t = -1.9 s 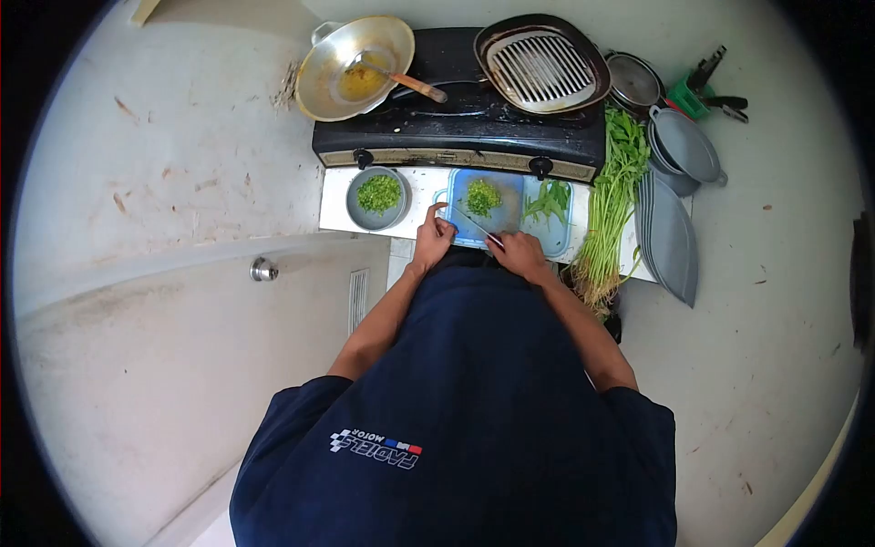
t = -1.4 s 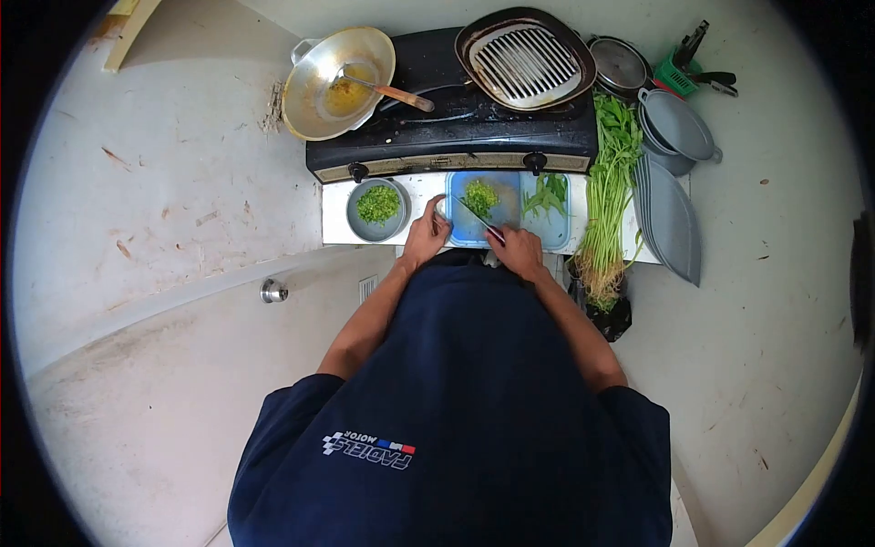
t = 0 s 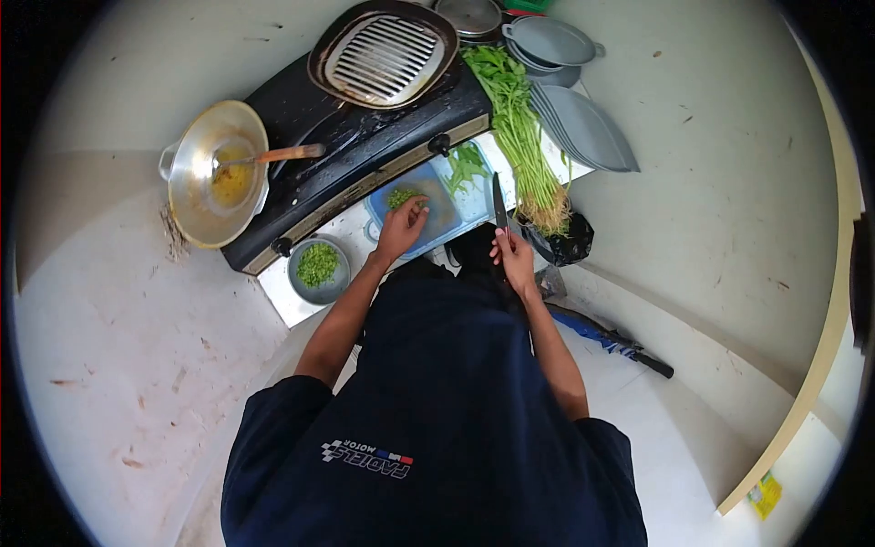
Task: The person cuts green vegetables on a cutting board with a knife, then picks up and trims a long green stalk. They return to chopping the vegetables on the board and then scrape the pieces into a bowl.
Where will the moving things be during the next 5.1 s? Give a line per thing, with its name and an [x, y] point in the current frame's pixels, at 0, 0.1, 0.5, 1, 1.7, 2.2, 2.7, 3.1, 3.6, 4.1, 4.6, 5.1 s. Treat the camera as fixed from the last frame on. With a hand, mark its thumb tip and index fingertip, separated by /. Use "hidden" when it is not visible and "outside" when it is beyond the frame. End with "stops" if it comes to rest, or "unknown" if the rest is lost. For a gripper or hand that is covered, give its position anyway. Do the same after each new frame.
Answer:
red-handled kitchen knife: [502, 216] [514, 222] [530, 221] [535, 202] [541, 195] [545, 196] [543, 195] [543, 195] [542, 195] [553, 140] [510, 150] [458, 165]
leafy green sprig: hidden hidden hidden hidden hidden hidden hidden hidden [480, 179] [507, 176] [506, 208] [454, 223]
left hand: [426, 211]/[426, 200] [434, 203]/[436, 191] [476, 186]/[483, 175] [474, 197]/[484, 180] [474, 175]/[480, 169] [482, 173]/[487, 170] [469, 183]/[481, 182] [466, 182]/[474, 179] [482, 169]/[485, 162] [509, 170]/[507, 162] [508, 198]/[507, 196] [447, 214]/[448, 212]
right hand: [498, 230]/[493, 244] [510, 234]/[502, 246] [526, 232]/[515, 242] [534, 216]/[527, 226] [541, 210]/[536, 223] [545, 212]/[538, 224] [542, 211]/[536, 223] [542, 211]/[537, 222] [541, 210]/[535, 220] [545, 169]/[540, 164] [508, 189]/[506, 176] [457, 206]/[458, 193]

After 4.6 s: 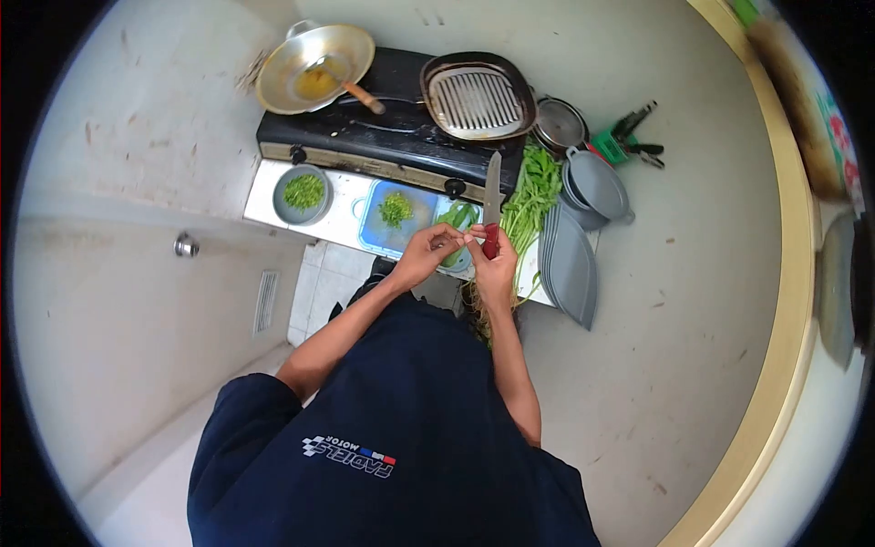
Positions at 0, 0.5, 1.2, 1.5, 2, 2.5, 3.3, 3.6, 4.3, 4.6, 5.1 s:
red-handled kitchen knife: [492, 212] [450, 193] [420, 168] [407, 168] [403, 176] [390, 186] [382, 235] stops
leafy green sprig: [455, 249] [413, 230] [383, 203] [372, 202] [365, 211] [355, 221] hidden hidden hidden hidden hidden
left hand: [462, 242]/[463, 242] [413, 219]/[416, 220] [388, 192]/[392, 195] [375, 194]/[383, 194] [372, 199]/[379, 200] [364, 217]/[367, 214] [362, 229]/[368, 221] stops
right hand: [468, 236]/[475, 228] [424, 219]/[433, 212] [394, 190]/[401, 186] [384, 188]/[387, 186] [381, 197]/[385, 197] [376, 206]/[380, 204] [382, 247]/[392, 252] stops

